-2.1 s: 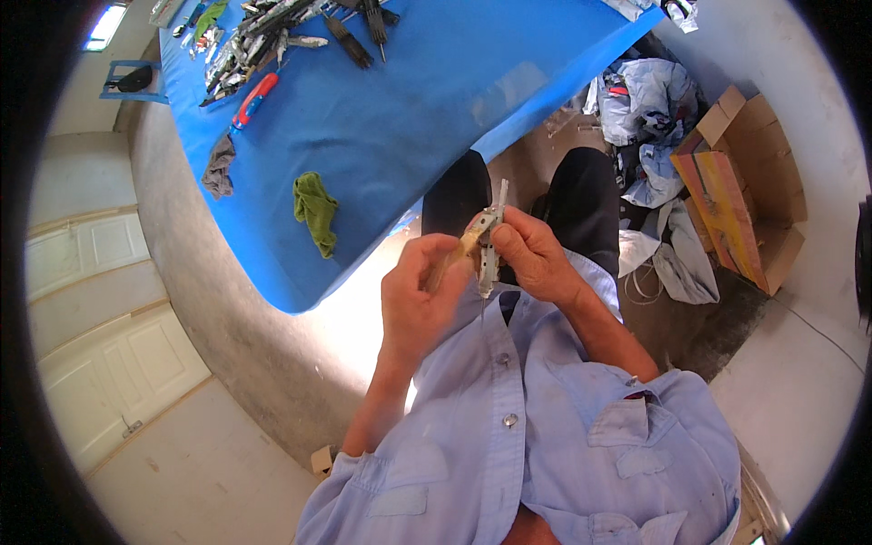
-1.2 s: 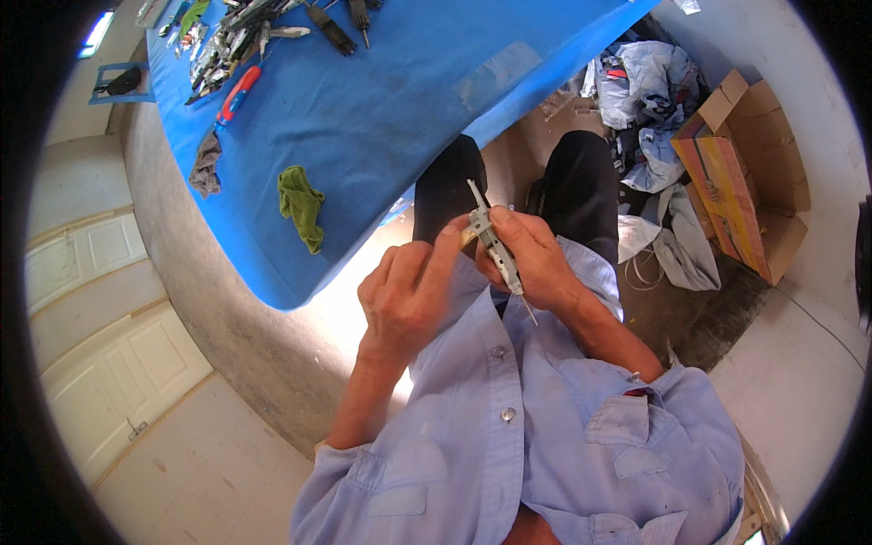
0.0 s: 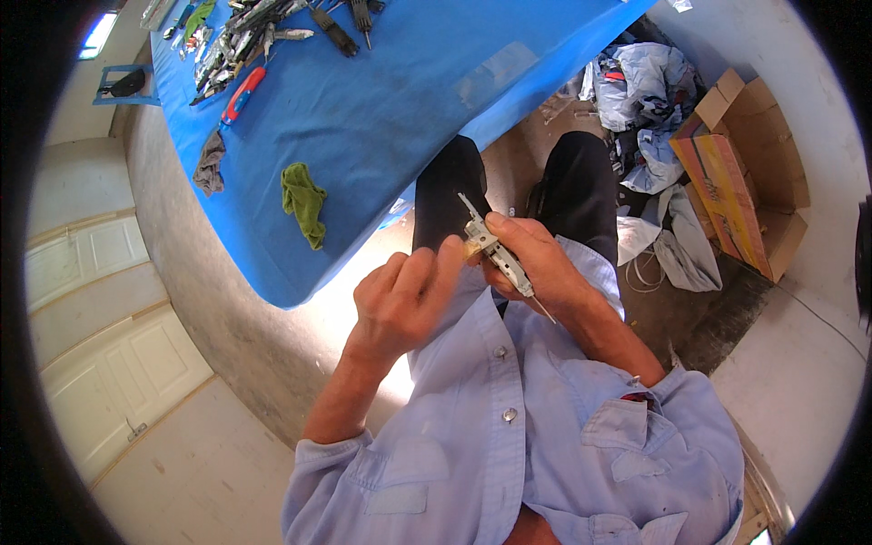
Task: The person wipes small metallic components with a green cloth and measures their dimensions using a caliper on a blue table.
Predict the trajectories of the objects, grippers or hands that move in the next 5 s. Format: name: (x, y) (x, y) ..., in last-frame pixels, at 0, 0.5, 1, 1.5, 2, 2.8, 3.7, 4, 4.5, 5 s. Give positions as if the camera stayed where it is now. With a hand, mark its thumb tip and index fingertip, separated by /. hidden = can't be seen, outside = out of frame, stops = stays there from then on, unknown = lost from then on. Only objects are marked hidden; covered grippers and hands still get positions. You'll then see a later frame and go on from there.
long silver metal component: (499, 252) (498, 254) (499, 257) (503, 247) (497, 252) (494, 256) (496, 259) (489, 254) (432, 190) (425, 179)
small blade with tan handle: (467, 251) (460, 247) (463, 255) (412, 247) (451, 245) (454, 243) (459, 242) (453, 240) (380, 190) (382, 176)
left hand: (435, 268)/(446, 238) (430, 267)/(439, 238) (431, 275)/(443, 245) (417, 248)/(416, 239) (450, 245)/(454, 239) (452, 240)/(461, 246) (458, 243)/(465, 252) (452, 243)/(457, 249) (378, 185)/(385, 193) (379, 175)/(382, 182)
right hand: (493, 215)/(473, 264) (495, 216)/(472, 266) (495, 218)/(471, 268) (504, 209)/(478, 259) (499, 217)/(469, 256) (495, 224)/(471, 265) (499, 224)/(478, 269) (492, 222)/(471, 265) (428, 179)/(414, 198) (424, 170)/(408, 193)

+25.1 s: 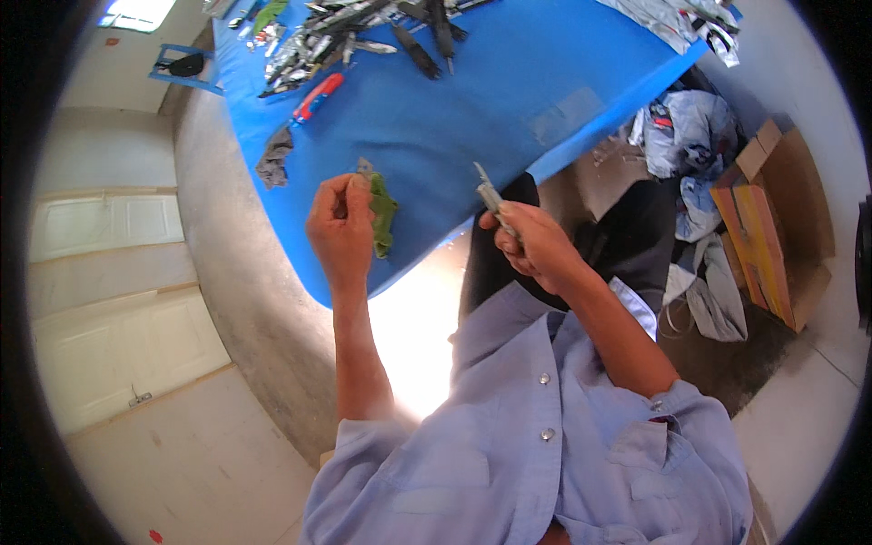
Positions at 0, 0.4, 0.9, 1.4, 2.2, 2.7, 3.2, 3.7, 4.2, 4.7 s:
long silver metal component: (493, 202) (546, 214) (635, 213) (593, 221) (658, 240) (666, 251) (675, 240) (667, 242) (678, 240) (663, 231)
small blade with tan handle: (362, 177) (329, 182) (322, 198) stops
green cloth: (381, 213) (381, 213) (403, 203) (611, 272) (678, 245) (709, 228) (715, 265) (708, 213) (699, 257) (701, 274)
left hand: (358, 180)/(362, 184) (317, 182)/(305, 177) (408, 208)/(399, 191) (589, 256)/(599, 241) (636, 229)/(644, 215) (672, 204)/(678, 198) (674, 262)/(685, 250) (674, 185)/(671, 180) (655, 245)/(655, 236) (667, 255)/(675, 247)
right hand: (506, 204)/(489, 224) (552, 226)/(533, 227) (639, 219)/(624, 219) (609, 234)/(583, 234) (661, 255)/(646, 226) (679, 253)/(661, 223) (684, 251)/(669, 223) (682, 249)/(661, 223) (690, 250)/(667, 226) (675, 250)/(657, 221)

